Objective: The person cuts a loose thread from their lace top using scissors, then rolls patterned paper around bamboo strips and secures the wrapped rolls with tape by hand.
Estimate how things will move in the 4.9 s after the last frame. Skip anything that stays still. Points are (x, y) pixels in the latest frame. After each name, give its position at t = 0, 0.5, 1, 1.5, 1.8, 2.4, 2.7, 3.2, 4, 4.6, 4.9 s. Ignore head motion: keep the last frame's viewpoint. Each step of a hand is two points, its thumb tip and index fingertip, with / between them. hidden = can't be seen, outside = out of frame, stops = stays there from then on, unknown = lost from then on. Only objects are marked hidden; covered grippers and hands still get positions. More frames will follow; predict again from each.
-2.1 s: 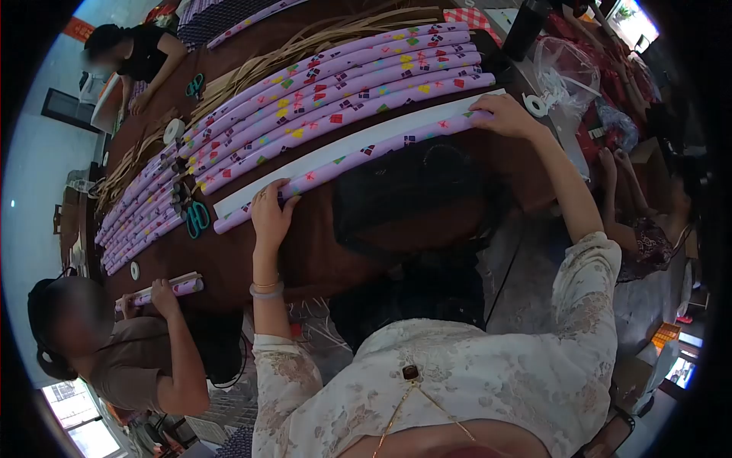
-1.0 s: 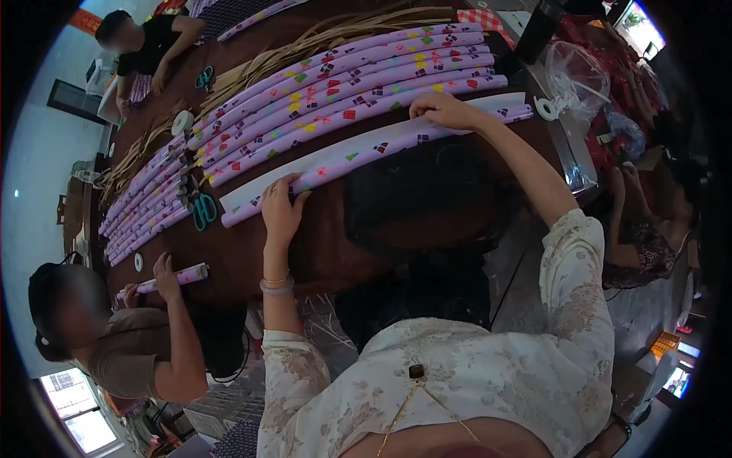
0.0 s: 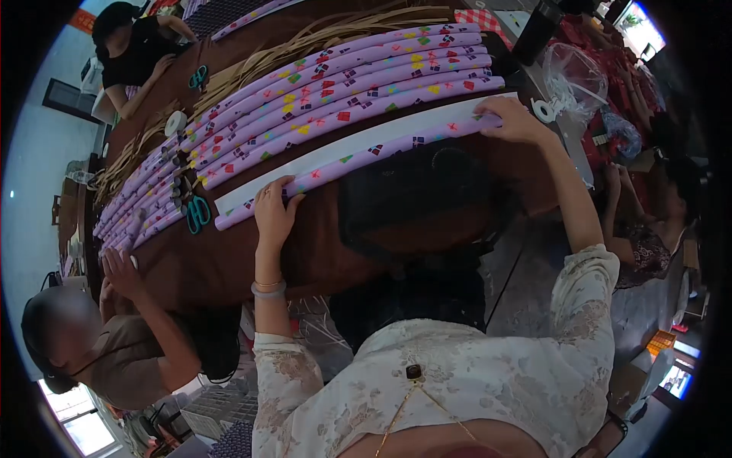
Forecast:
thin tan bamboo strip: hidden hidden hidden hidden hidden hidden hidden (316, 22) (336, 131) (440, 213) (421, 202)
left hand: (300, 196)/(289, 180) (296, 193)/(286, 177) (296, 193)/(287, 175) (294, 193)/(284, 174) (295, 196)/(284, 174) (267, 77)/(265, 76) (259, 65)/(250, 48) (246, 26)/(245, 26) (318, 184)/(299, 168) (309, 276)/(304, 262) (298, 258)/(298, 251)
right hand: (490, 126)/(481, 112) (484, 130)/(478, 114) (484, 131)/(478, 114) (489, 133)/(481, 112) (530, 140)/(526, 125) (539, 153)/(537, 143) (542, 152)/(540, 143) (541, 152)/(539, 145) (413, 148)/(403, 124) (492, 198)/(475, 188) (552, 158)/(546, 138)

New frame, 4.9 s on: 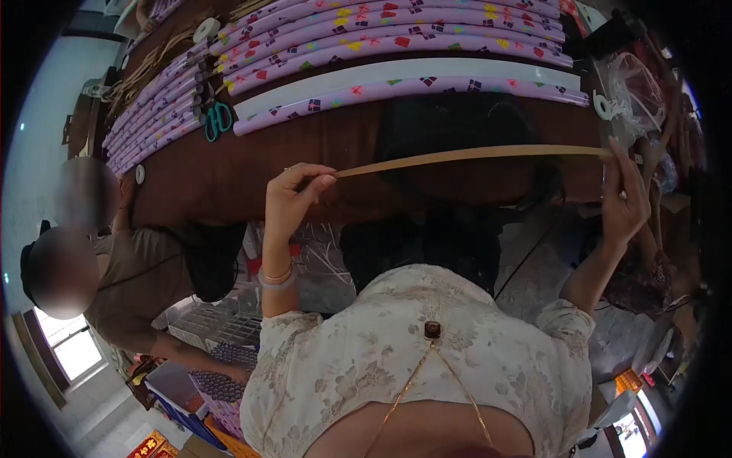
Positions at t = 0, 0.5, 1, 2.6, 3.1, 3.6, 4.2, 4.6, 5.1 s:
thin tan bamboo strip: (480, 151) (442, 146) (401, 165) (414, 60) (401, 64) (400, 68) (428, 65) (429, 65) (417, 68)
left hand: (327, 179)/(329, 171) (314, 176)/(316, 169) (254, 180)/(258, 183) (218, 117)/(215, 115) (227, 113)/(222, 110) (230, 115)/(219, 117) (229, 115)/(222, 115) stops
right hand: (614, 159)/(616, 139) (575, 151)/(573, 138) (573, 177)/(569, 167) (596, 91)/(594, 88) (598, 88)/(599, 82) (593, 86)/(590, 84) (590, 86)/(589, 85) stops

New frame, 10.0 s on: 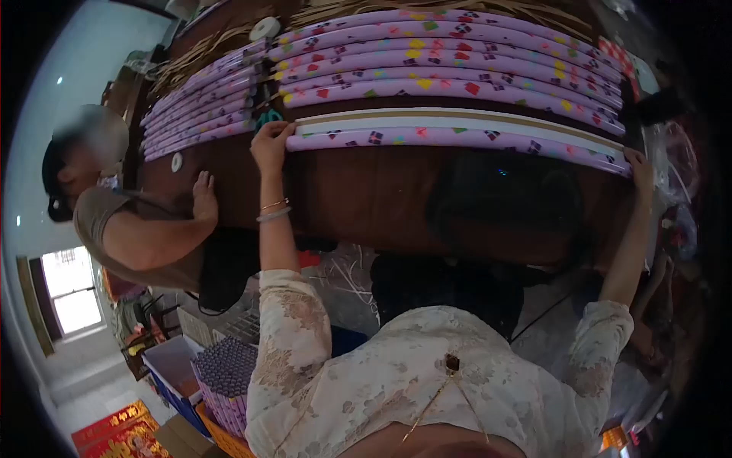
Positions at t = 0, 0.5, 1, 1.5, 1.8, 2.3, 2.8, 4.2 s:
thin tan bamboo strip: (472, 117) (459, 112) (462, 115) (462, 112) (465, 110) (464, 108) (476, 100) (462, 106)
right hand: (628, 150)/(626, 150) (625, 151)/(627, 152) (625, 152)/(627, 153) (623, 152)/(631, 152) (621, 149)/(628, 151) (651, 153)/(650, 152) (650, 142)/(644, 139) (475, 109)/(480, 115)

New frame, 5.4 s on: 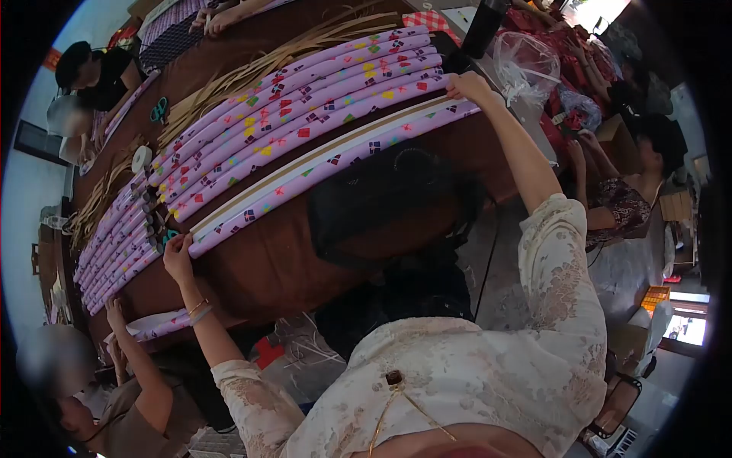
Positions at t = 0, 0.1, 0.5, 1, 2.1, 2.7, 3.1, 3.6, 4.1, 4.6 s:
left hand: (187, 234)/(181, 235) (186, 234)/(181, 235) (187, 235)/(180, 236) (235, 212)/(228, 203) (263, 217)/(248, 204) stops
right hand: (446, 76)/(446, 90) (457, 79)/(461, 82) (434, 130)/(430, 108) stops

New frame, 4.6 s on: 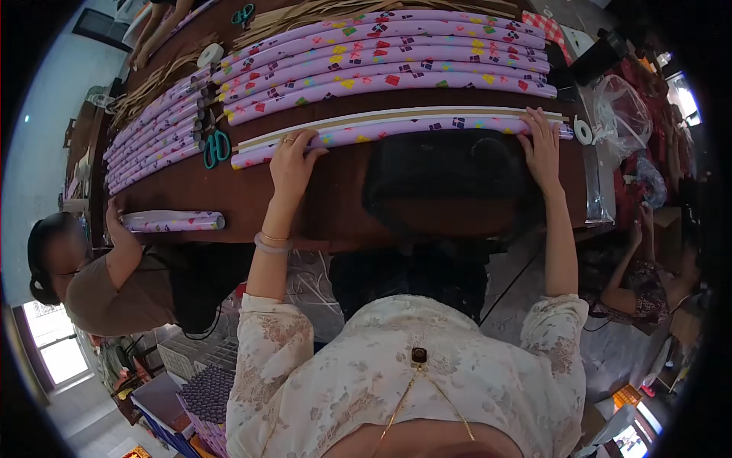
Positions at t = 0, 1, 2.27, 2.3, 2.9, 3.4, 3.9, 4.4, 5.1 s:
purple patterned paper roll: (400, 127) (408, 122) (415, 122) (415, 122) (410, 124) (392, 128) (391, 129) (381, 129) (400, 126)

